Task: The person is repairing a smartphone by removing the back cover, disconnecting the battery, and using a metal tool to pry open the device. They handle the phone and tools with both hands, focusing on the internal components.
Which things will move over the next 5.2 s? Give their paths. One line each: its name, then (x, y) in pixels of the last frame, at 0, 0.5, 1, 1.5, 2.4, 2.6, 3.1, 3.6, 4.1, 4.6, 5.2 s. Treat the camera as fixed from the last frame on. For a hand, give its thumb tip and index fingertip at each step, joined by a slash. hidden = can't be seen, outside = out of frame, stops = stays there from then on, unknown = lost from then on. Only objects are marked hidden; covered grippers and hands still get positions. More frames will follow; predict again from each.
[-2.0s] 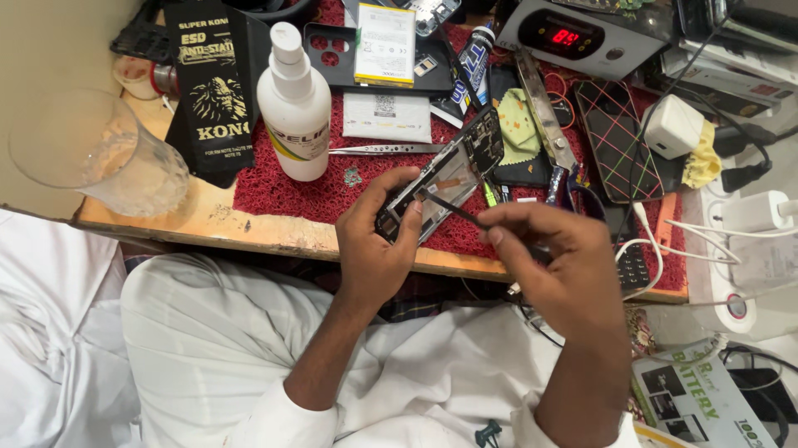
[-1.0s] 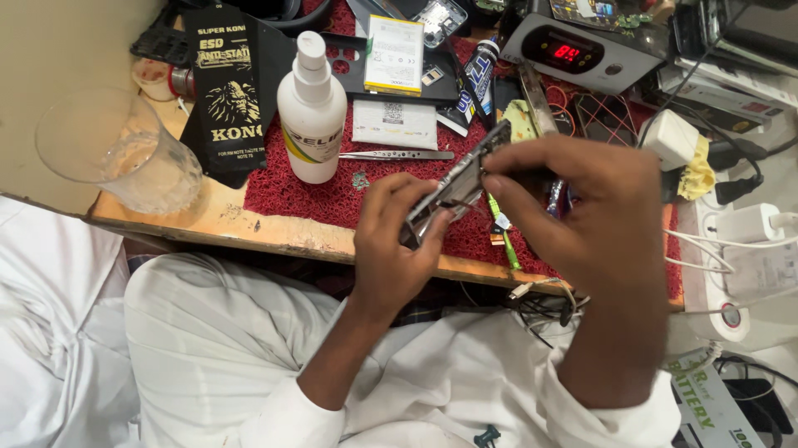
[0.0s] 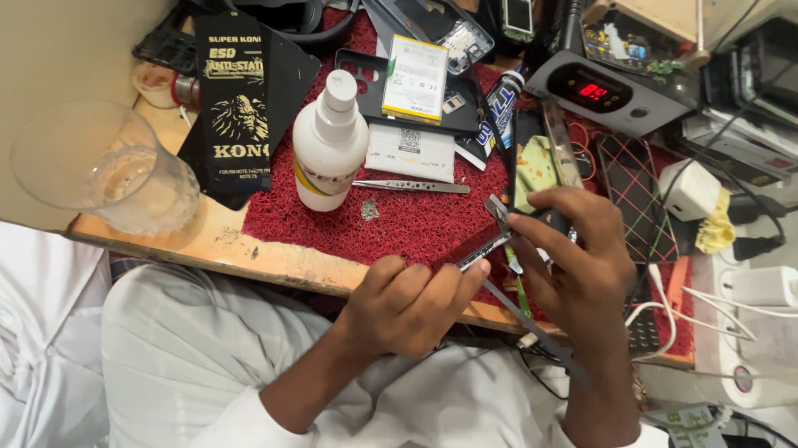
opened black smartphone: (464, 254) (435, 241) (433, 245) (438, 252) (444, 252) (444, 251) (446, 242) (451, 255) (443, 230) (445, 222) (451, 248)
thin black pry strip: (530, 326) (461, 298) (446, 317) (436, 329) (435, 337) (435, 339) (440, 325) (431, 356) (425, 328) (416, 323) (405, 317)
left hand: (460, 280)/(478, 262) (433, 260)/(433, 256) (417, 266)/(419, 263) (406, 280)/(417, 279) (418, 282)/(424, 279) (410, 286)/(426, 281) (415, 281)/(428, 270) (410, 290)/(429, 281) (408, 238)/(411, 215) (402, 231)/(411, 211) (409, 254)/(407, 238)
right hand: (509, 236)/(512, 216) (489, 235)/(495, 216) (488, 253)/(497, 237) (500, 279)/(511, 264) (535, 229)/(527, 212) (551, 218)/(552, 203) (452, 313)/(459, 291) (434, 310)/(437, 294) (430, 279)/(433, 271) (415, 267)/(435, 236) (425, 271)/(424, 267)

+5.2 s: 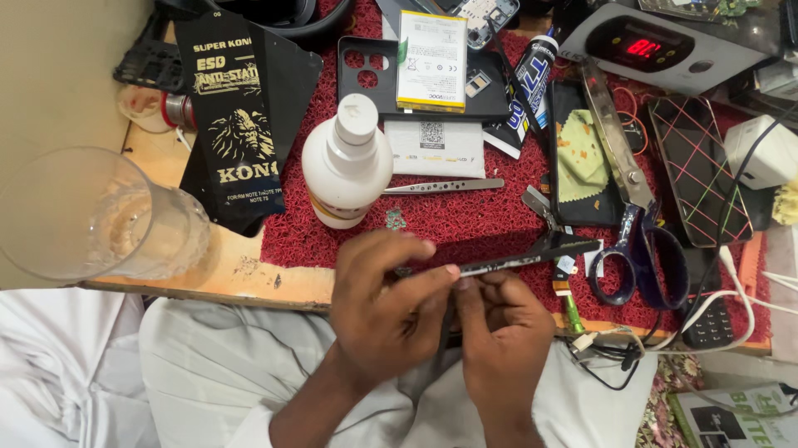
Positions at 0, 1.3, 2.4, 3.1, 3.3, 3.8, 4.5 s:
opened black smartphone: (493, 259) (561, 338) (525, 321) (523, 313) (523, 312) (526, 310) (528, 308)
left hand: (448, 275)/(447, 264) (532, 416)/(514, 393) (504, 376)/(488, 357) (488, 365)/(482, 344) (487, 366)/(480, 344) (489, 368)/(484, 343) (490, 367)/(485, 337)
right hand: (463, 281)/(461, 275) (516, 367)/(509, 340) (496, 354)/(488, 329) (484, 343)/(480, 324) (485, 342)/(479, 322) (486, 343)/(481, 322) (493, 343)/(486, 324)

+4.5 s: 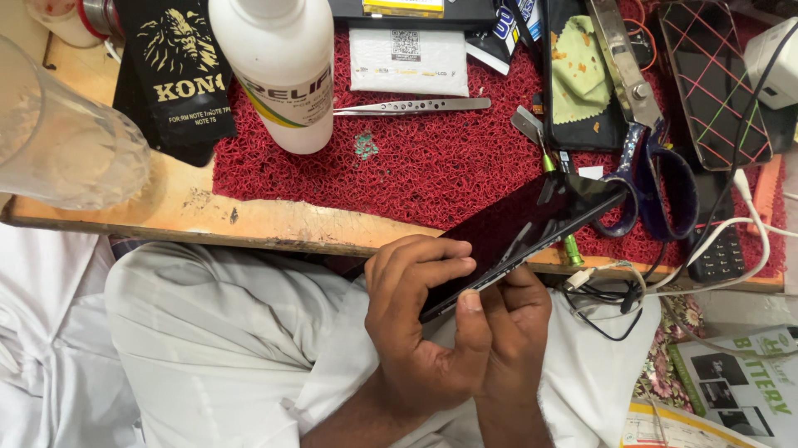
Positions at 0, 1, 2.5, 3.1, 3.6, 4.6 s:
opened black smartphone: (516, 236) (515, 235) (516, 217) (501, 235) (491, 239) (496, 250)
left hand: (470, 296)/(464, 263) (472, 292)/(465, 262) (503, 273)/(494, 220) (461, 242)/(489, 204) (458, 186)/(506, 207) (491, 159)/(473, 115)
right hand: (479, 282)/(472, 262) (477, 277)/(469, 258) (502, 245)/(491, 223) (492, 290)/(488, 273) (505, 296)/(505, 273) (505, 288)/(525, 267)

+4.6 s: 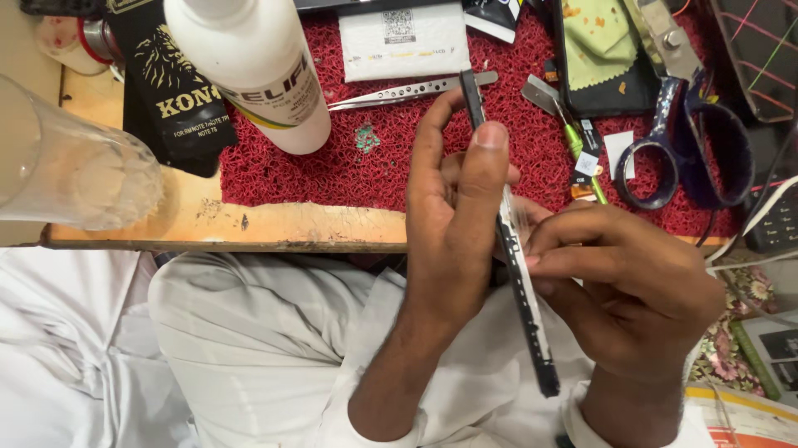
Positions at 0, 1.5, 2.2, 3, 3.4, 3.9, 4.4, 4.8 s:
opened black smartphone: (509, 236) (475, 222) (499, 222) (515, 223) (518, 223) (519, 224) (489, 223) (489, 222)
left hand: (490, 140)/(474, 92) (453, 138)/(454, 79) (488, 146)/(462, 86) (516, 152)/(472, 83) (521, 154)/(470, 83) (522, 154)/(471, 82) (479, 152)/(456, 80) (483, 148)/(460, 76)
right hand: (522, 277)/(541, 253) (489, 268)/(507, 244) (516, 272)/(517, 255) (539, 273)/(541, 264) (547, 265)/(541, 256) (550, 268)/(542, 262) (517, 285)/(515, 261) (512, 280)/(513, 262)

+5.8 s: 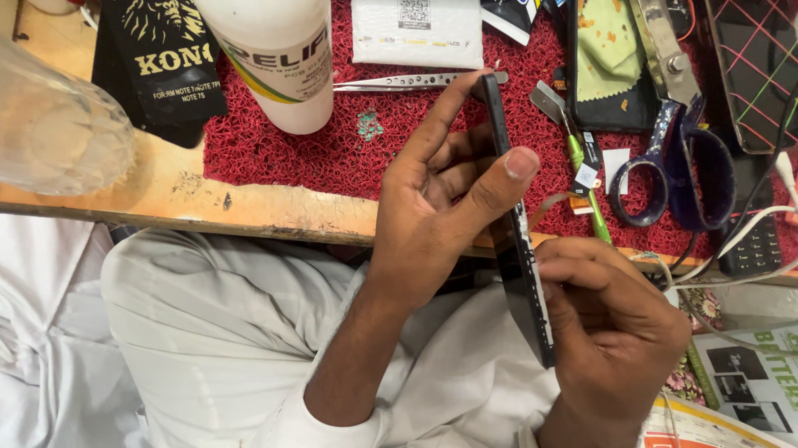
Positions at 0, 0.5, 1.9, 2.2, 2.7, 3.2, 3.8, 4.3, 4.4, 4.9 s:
opened black smartphone: (514, 224) (517, 225) (507, 238) (483, 241) (455, 244) (446, 252) (444, 253) (438, 242) stops
thin black pry strip: hidden hidden hidden (550, 331) (485, 320) (504, 392) (479, 343) (520, 351) (593, 344) (463, 273)
left hand: (517, 169)/(481, 76) (518, 172)/(483, 87) (521, 220)/(475, 86) (466, 200)/(468, 89) (389, 167)/(444, 69) (373, 172)/(447, 75) (367, 172)/(440, 75) (352, 162)/(425, 75) (354, 160)/(427, 73) (356, 161)/(432, 73)
right hand: (536, 273)/(544, 263) (540, 283)/(551, 257) (538, 305)/(541, 280) (523, 327)/(533, 294) (482, 351)/(498, 287) (484, 275)/(477, 246) (475, 360)/(491, 309) (568, 385)/(544, 340) (626, 387)/(603, 343) (493, 303)/(462, 250)

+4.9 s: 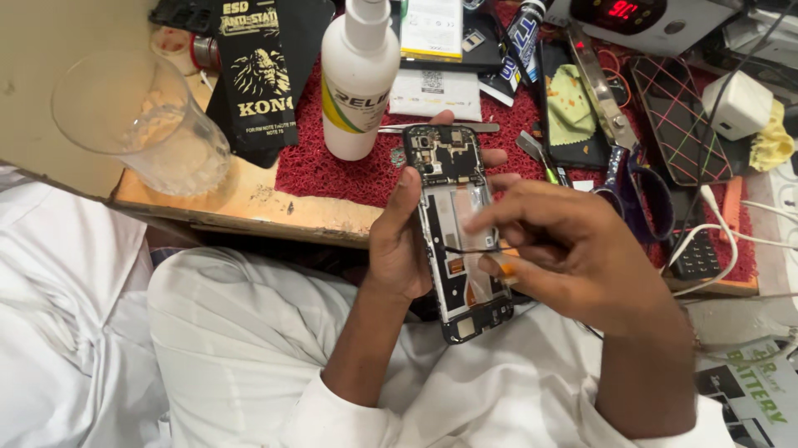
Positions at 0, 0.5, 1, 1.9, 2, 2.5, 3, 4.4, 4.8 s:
opened black smartphone: (459, 233) (456, 233) (455, 240) (456, 233) (459, 226) (481, 199) (476, 270) (491, 257) (492, 281)
thin black pry strip: (474, 250) hidden hidden (494, 268) (522, 252) (716, 144) (548, 335) (555, 308) (534, 309)
left hand: (402, 168)/(449, 118) (400, 179)/(445, 120) (407, 194)/(449, 128) (412, 218)/(441, 134) (427, 215)/(440, 124) (513, 246)/(391, 121) (544, 372)/(354, 266) (535, 321)/(444, 220) (516, 359)/(465, 311)
right hand: (496, 273)/(474, 231) (518, 341)/(492, 311) (508, 283)/(499, 225) (542, 292)/(514, 251) (590, 241)/(576, 226) (706, 175)/(735, 134) (559, 365)/(541, 335) (523, 286)/(524, 260) (517, 307)/(516, 281)

